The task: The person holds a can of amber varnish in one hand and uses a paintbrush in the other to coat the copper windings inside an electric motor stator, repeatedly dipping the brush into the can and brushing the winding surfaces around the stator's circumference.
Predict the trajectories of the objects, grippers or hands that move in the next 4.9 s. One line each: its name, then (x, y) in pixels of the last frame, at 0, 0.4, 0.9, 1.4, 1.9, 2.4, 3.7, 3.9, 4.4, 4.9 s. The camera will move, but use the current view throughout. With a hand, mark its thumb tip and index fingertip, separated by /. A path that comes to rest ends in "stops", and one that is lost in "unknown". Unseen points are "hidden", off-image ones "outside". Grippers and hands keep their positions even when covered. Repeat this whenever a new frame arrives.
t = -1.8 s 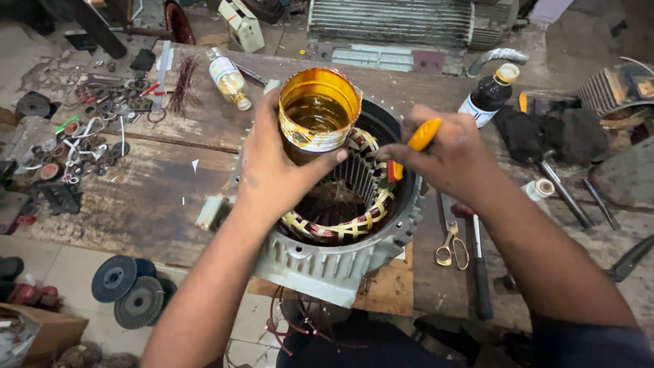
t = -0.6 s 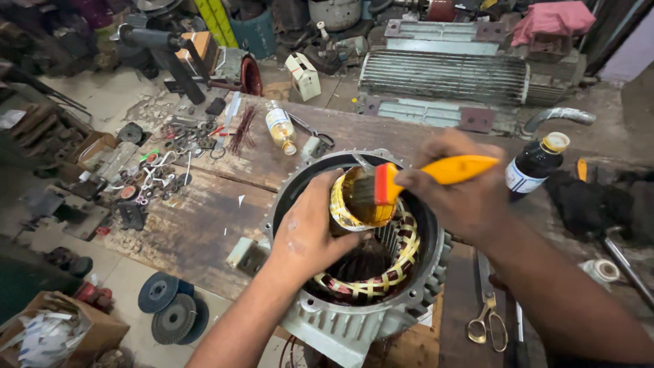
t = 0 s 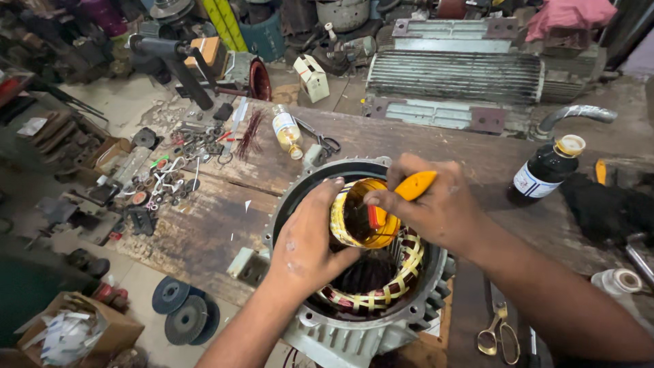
yellow varnish can: (361, 215) (356, 211) (357, 215) (344, 207) (336, 204) (317, 208) (295, 228) (292, 233) (298, 218) (323, 189)
orange-handled paintbrush: (393, 201) (432, 182) (483, 171) (478, 180) (439, 219) (422, 183) (366, 149) (383, 162) (393, 154) (338, 140)
left hand: (356, 249)/(337, 181) (362, 245)/(333, 182) (362, 250)/(337, 185) (355, 239)/(319, 177) (347, 237)/(309, 177) (338, 238)/(286, 187) (326, 251)/(268, 204) (323, 253)/(262, 209) (330, 243)/(268, 198) (346, 218)/(291, 174)
right hand: (370, 200)/(394, 190) (428, 166)/(437, 162) (500, 147)/(506, 148) (464, 179)/(477, 170) (417, 243)/(430, 221) (406, 210)/(421, 186) (352, 164)/(365, 158) (370, 172)/(384, 169) (370, 165)/(380, 160) (333, 158)/(330, 159)

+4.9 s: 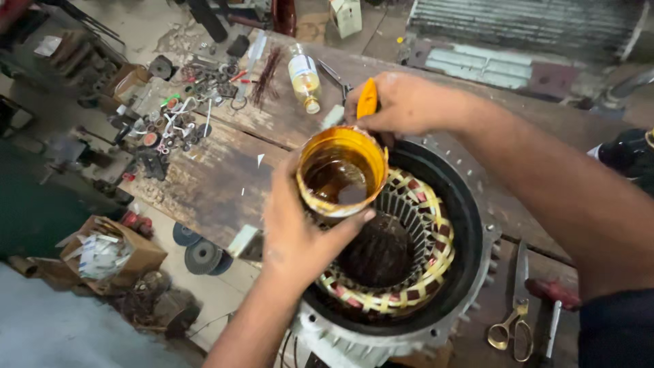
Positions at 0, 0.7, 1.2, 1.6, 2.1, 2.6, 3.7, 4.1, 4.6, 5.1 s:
yellow varnish can: (340, 175) (261, 143) (243, 133) (234, 133) (278, 98) (254, 176) (281, 145) (291, 150) (294, 139) (326, 111)
orange-handled paintbrush: (367, 105) (396, 123) (345, 164) (362, 174) (395, 325) (237, 281) (295, 194) (301, 190) (358, 249) (400, 310)
left hand: (365, 212)/(303, 152) (280, 191)/(230, 114) (254, 180)/(220, 98) (245, 180)/(216, 100) (277, 148)/(271, 67) (251, 213)/(254, 127) (282, 167)/(275, 97) (293, 164)/(286, 104) (289, 164)/(287, 89) (319, 148)/(323, 58)
right hand: (358, 129)/(354, 128) (381, 135)/(384, 131) (337, 183)/(345, 173) (358, 188)/(366, 174) (368, 337)/(399, 330) (224, 277)/(256, 290) (277, 187)/(303, 185) (271, 188)/(291, 183) (357, 253)/(390, 263) (384, 353)/(420, 346)

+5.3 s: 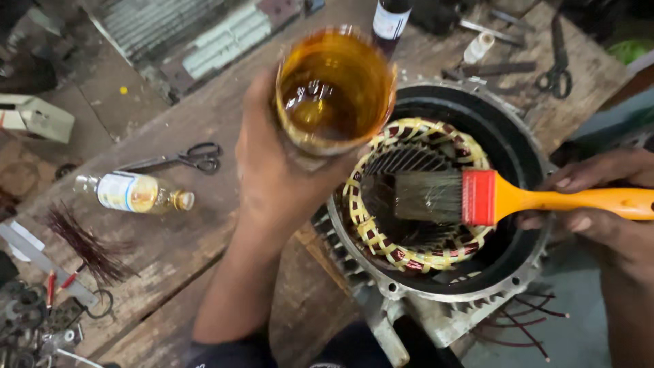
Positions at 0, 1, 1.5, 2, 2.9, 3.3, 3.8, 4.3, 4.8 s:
yellow varnish can: (333, 95) (359, 76) (354, 75) (357, 77) (343, 85) (329, 84) (322, 80) (339, 76) (367, 101)
orange-handled paintbrush: (531, 199) (481, 187) (453, 182) (468, 269) (488, 300) (476, 291) (540, 285) (558, 253) (547, 267)
left hand: (362, 144)/(281, 70) (372, 123)/(303, 54) (372, 122)/(300, 49) (374, 125)/(299, 55) (361, 128)/(299, 66) (358, 136)/(298, 68) (354, 136)/(298, 68) (364, 137)/(308, 57) (386, 153)/(329, 67)
right hand: (576, 215)/(572, 186) (502, 196)/(507, 172) (447, 190)/(453, 167) (476, 285)/(472, 267) (514, 346)/(503, 318) (529, 333)/(513, 311) (570, 331)/(552, 306) (561, 276)/(558, 272) (583, 282)/(563, 262)

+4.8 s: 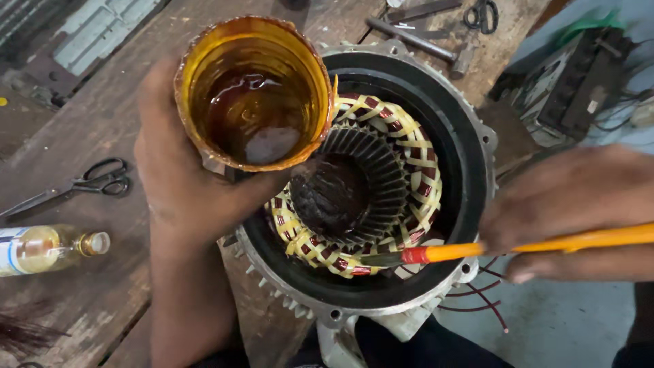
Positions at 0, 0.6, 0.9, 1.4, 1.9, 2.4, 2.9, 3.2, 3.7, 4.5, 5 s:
yellow varnish can: (254, 97) (257, 103) (262, 102) (264, 96) (263, 94) (262, 101) (266, 86) (244, 81) (390, 189) (404, 195) (402, 194)
orange-handled paintbrush: (496, 247) (505, 267) (506, 281) (472, 289) (500, 253) (518, 199) (540, 170) (647, 85) (546, 144) (441, 146) (455, 120)
left hand: (300, 155)/(180, 63) (299, 170)/(183, 71) (305, 168)/(188, 73) (298, 159)/(189, 70) (301, 156)/(195, 67) (304, 161)/(191, 66) (299, 150)/(201, 59) (294, 133)/(176, 31) (410, 229)/(356, 158) (390, 235)/(382, 181) (392, 230)/(375, 179)
right hand: (532, 259)/(510, 241) (556, 277)/(536, 253) (561, 278)/(517, 272) (526, 318)/(490, 304) (540, 288)/(498, 262) (574, 220)/(498, 206) (563, 180)/(543, 175) outside (546, 160)/(554, 109) (427, 169)/(431, 139) (461, 113)/(465, 101)

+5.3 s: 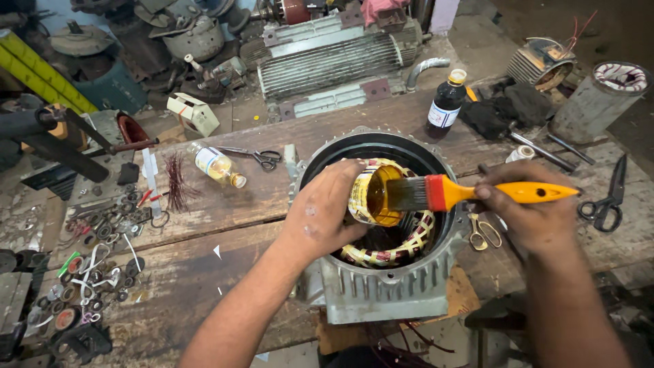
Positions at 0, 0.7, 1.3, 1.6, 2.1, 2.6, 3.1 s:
yellow varnish can: (375, 196) (377, 196) (347, 157) (347, 140) (334, 133) (335, 132) (347, 141)
orange-handled paintbrush: (472, 192) (473, 229) (544, 223) (507, 248) (453, 231) (423, 232) (411, 229)
left hand: (363, 227)/(360, 165) (363, 229)/(361, 166) (344, 192)/(328, 128) (346, 177)/(325, 112) (335, 177)/(318, 104) (337, 170)/(320, 107) (344, 178)/(332, 113)
right hand: (483, 191)/(490, 183) (501, 257)/(478, 245) (572, 241)/(571, 219) (508, 260)/(518, 243) (435, 245)/(446, 218) (412, 236)/(413, 216) (401, 229)/(400, 207)

